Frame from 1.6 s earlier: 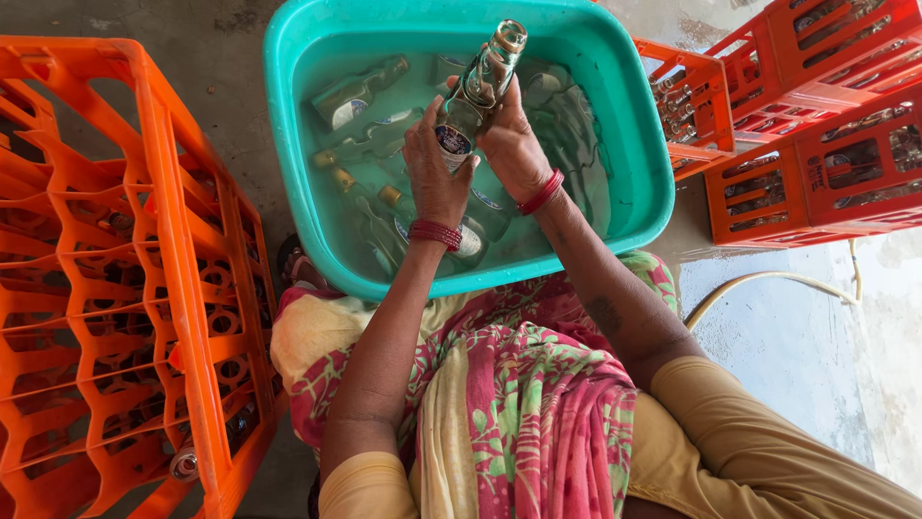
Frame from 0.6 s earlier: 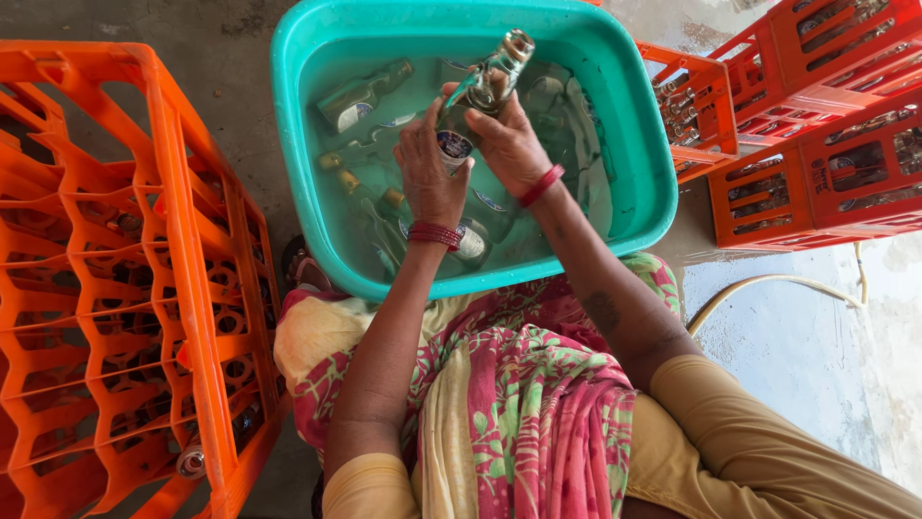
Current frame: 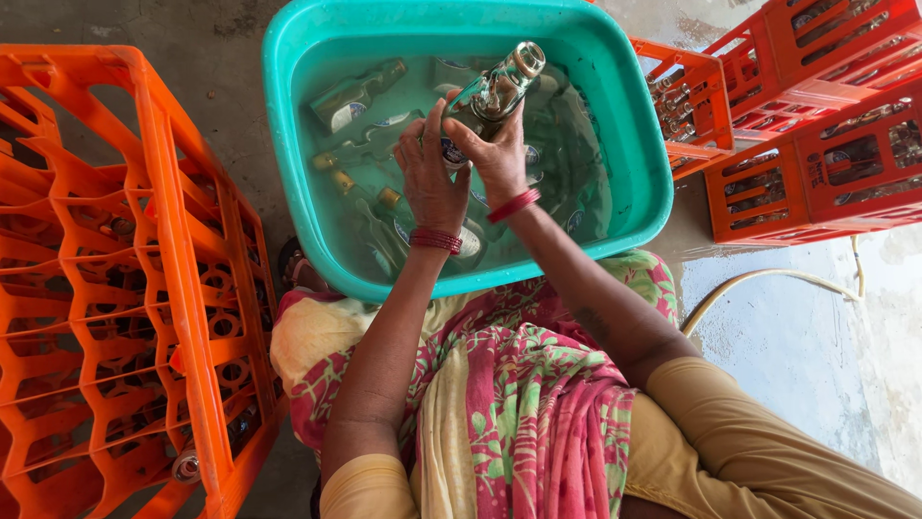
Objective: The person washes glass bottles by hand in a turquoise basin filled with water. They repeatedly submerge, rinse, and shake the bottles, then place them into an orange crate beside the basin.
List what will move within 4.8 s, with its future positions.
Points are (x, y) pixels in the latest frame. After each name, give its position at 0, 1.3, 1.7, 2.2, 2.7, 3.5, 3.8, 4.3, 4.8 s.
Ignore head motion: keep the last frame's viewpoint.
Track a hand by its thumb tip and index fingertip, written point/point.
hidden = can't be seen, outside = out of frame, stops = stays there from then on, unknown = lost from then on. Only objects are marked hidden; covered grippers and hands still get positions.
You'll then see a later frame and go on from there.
clear glass bottle with blue and white label: (487, 104) (478, 100) (480, 109) (484, 116) (468, 131) (457, 116) (454, 108) stops
left hand: (465, 165)/(438, 103) (475, 160)/(479, 116) (469, 165)/(480, 122) (490, 187)/(447, 128) (445, 223)/(439, 208) (460, 225)/(452, 198) stops
right hand: (452, 126)/(489, 80) (510, 87)/(487, 47) (497, 103)/(486, 41) (470, 113)/(484, 89) (456, 129)/(471, 104) (438, 127)/(465, 94) stops

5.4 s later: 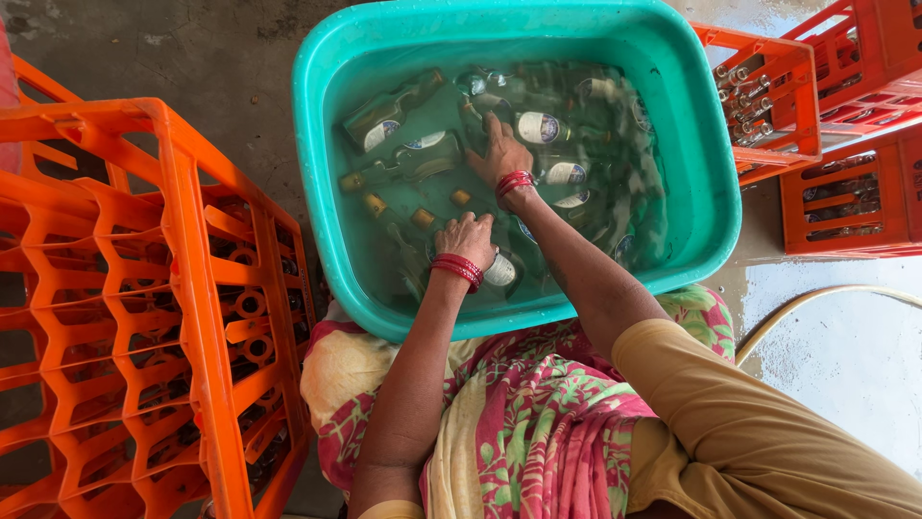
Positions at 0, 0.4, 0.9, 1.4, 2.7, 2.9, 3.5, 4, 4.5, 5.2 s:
clear glass bottle with blue and white label: (483, 133) (486, 127) (593, 60) (572, 180) (585, 206) (590, 202) (595, 199) (607, 194) (613, 196) (501, 187)
left hand: (493, 248)/(486, 224) (494, 246)/(489, 222) (488, 244)/(482, 218) (520, 233)/(500, 193) (589, 254)/(590, 222) (588, 253)/(586, 223) (584, 251)/(585, 221) (589, 252)/(589, 221) (587, 246)/(584, 212) (484, 148)/(506, 126)
right hand: (469, 156)/(490, 114) (466, 141)/(489, 101) (605, 26)/outside (549, 151)/(532, 110) (551, 185)/(535, 150) (553, 183)/(536, 147) (554, 187)/(541, 147) (564, 187)/(550, 151) (567, 202)/(550, 160) (540, 214)/(517, 147)

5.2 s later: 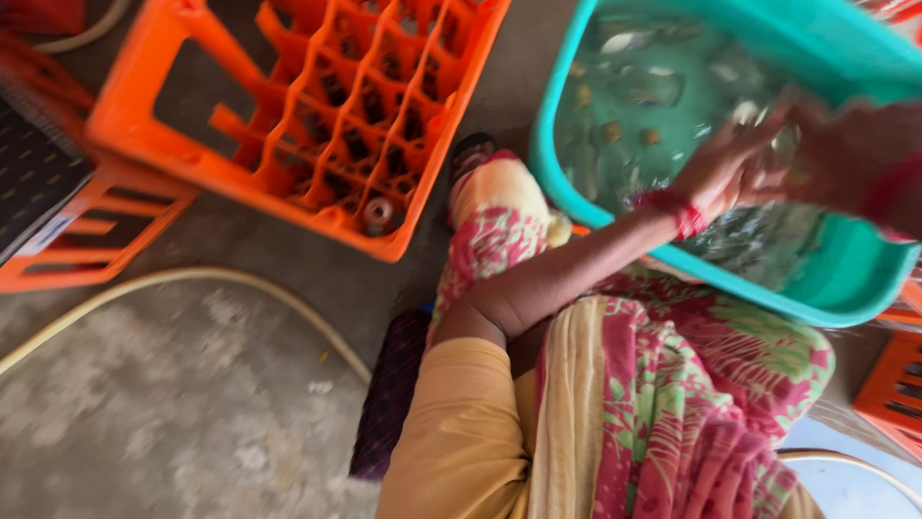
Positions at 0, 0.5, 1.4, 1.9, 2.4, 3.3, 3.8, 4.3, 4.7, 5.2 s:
clear glass bottle with blue and white label: (778, 151) (355, 10) (248, 125) hidden hidden hidden (206, 223) stops
clear glass bottle with blue and white label: hidden hidden hidden (689, 225) (704, 219) (717, 107) (656, 130) (659, 139) (650, 133) (649, 137)
left hand: (775, 114)/(784, 115) outside (275, 151)/(257, 114) (518, 95)/(511, 75) (663, 194)/(688, 165) (670, 173)/(678, 113) (659, 104)/(638, 104) (662, 120)/(651, 111) (663, 111)/(633, 109) (661, 126)/(647, 107)
right hand: (767, 203)/(789, 136) (723, 200)/(738, 146) (642, 220)/(643, 190) (678, 199)/(707, 160) (686, 214)/(706, 181) (703, 117)/(716, 114) (659, 157)/(683, 140) (648, 131)/(656, 107) (647, 170)/(681, 125) (643, 164)/(672, 136)

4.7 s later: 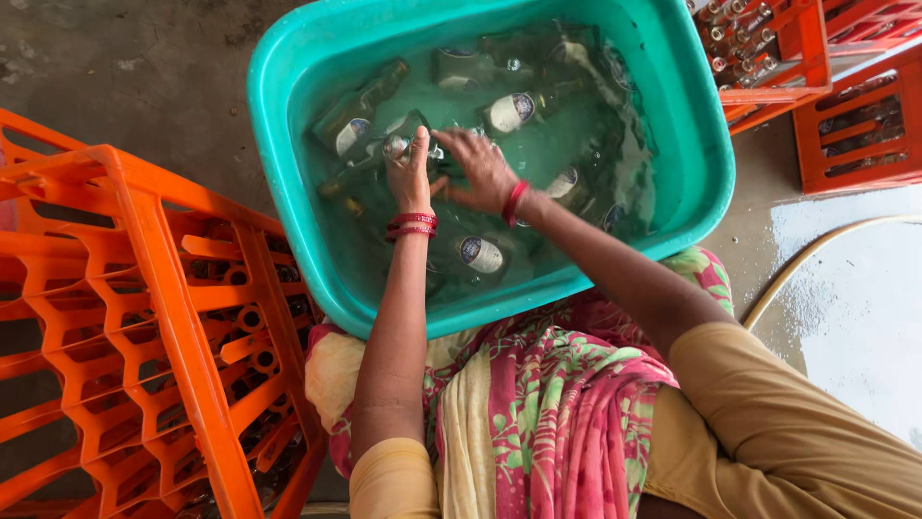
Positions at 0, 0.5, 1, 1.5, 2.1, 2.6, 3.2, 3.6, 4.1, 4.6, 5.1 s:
clear glass bottle with blue and white label: (429, 156) (434, 156) (448, 158) (444, 162) (461, 131) (475, 121) (481, 107) (477, 127) (484, 124) (476, 117) (478, 112)
left hand: (422, 133)/(411, 140) (432, 143)/(415, 134) (438, 144)/(435, 152) (418, 142)/(404, 135) (395, 126)/(394, 87) (407, 112)/(400, 75) (417, 122)/(405, 84) (420, 115)/(421, 99) (423, 113)/(422, 99) (421, 123)/(406, 88) (427, 131)/(425, 92)
right hand: (456, 178)/(440, 133) (453, 173)/(451, 137) (465, 166)/(451, 142) (454, 196)/(452, 150) (528, 145)/(523, 112) (560, 96)/(536, 97) (557, 86)/(550, 80) (553, 99)/(551, 91) (550, 116)/(549, 87) (552, 97)/(547, 101) (556, 89)/(551, 86)

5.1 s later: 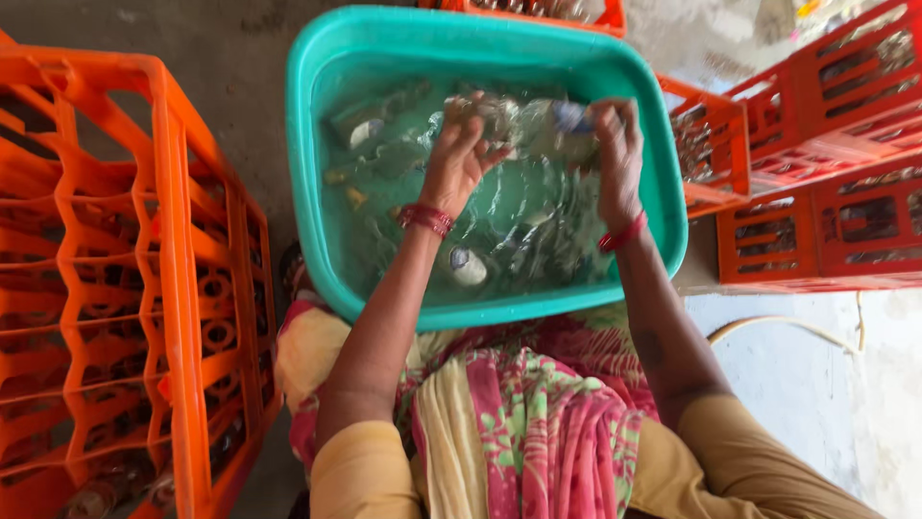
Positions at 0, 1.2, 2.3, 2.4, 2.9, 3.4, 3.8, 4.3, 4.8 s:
clear glass bottle with blue and white label: (526, 125) (545, 133) (515, 145) (515, 144) (530, 143) (542, 140) (541, 137) (551, 138) (567, 132)
left hand: (473, 133)/(474, 103) (486, 140)/(491, 129) (489, 127)/(499, 99) (467, 120)/(476, 96) (469, 128)/(476, 118) (476, 132)/(484, 123) (476, 132)/(483, 123) (488, 139)/(491, 134) (497, 142)/(503, 133)
right hand: (599, 120)/(589, 120) (625, 109)/(608, 113) (573, 159)/(539, 164) (577, 161)/(553, 155) (603, 135)/(583, 140) (620, 127)/(600, 133) (619, 124)/(607, 121) (637, 115)/(618, 120) (648, 105)/(626, 113)

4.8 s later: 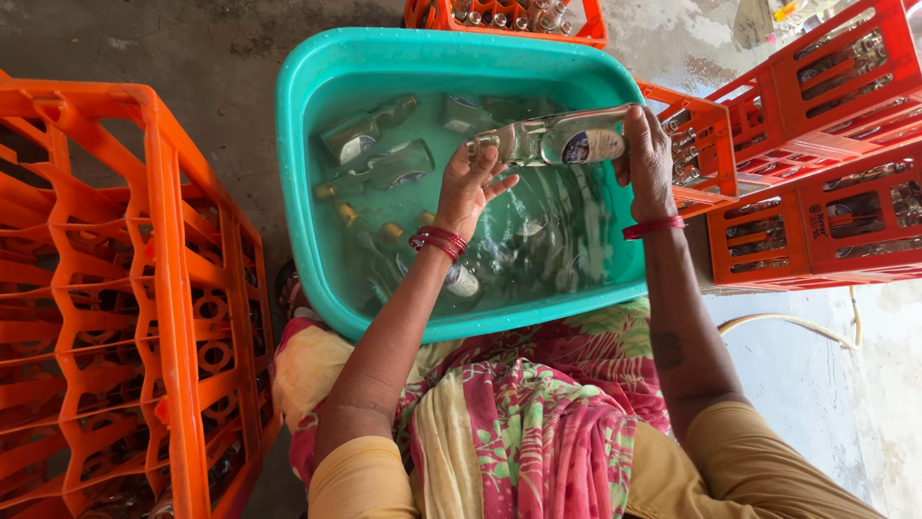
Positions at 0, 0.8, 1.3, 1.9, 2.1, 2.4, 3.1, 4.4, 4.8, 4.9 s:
clear glass bottle with blue and white label: (553, 140) (561, 140) (568, 141) (564, 145) (569, 144) (575, 143) (592, 132) (585, 130) (574, 148) (570, 150)
left hand: (485, 151)/(490, 142) (513, 172)/(501, 131) (519, 179)/(507, 133) (520, 180)/(505, 131) (521, 181)/(503, 127) (521, 180)/(503, 124) (522, 182)/(505, 135) (492, 150)/(503, 143) (498, 154)/(510, 177) (495, 151)/(506, 173)
right hand: (630, 111)/(610, 120) (653, 101)/(625, 115) (661, 101)/(632, 120) (659, 107)/(631, 115) (664, 105)/(635, 121) (670, 106)/(639, 119) (700, 97)/(670, 88) (666, 101)/(658, 79) (636, 128)/(628, 88) (627, 133)/(622, 90)

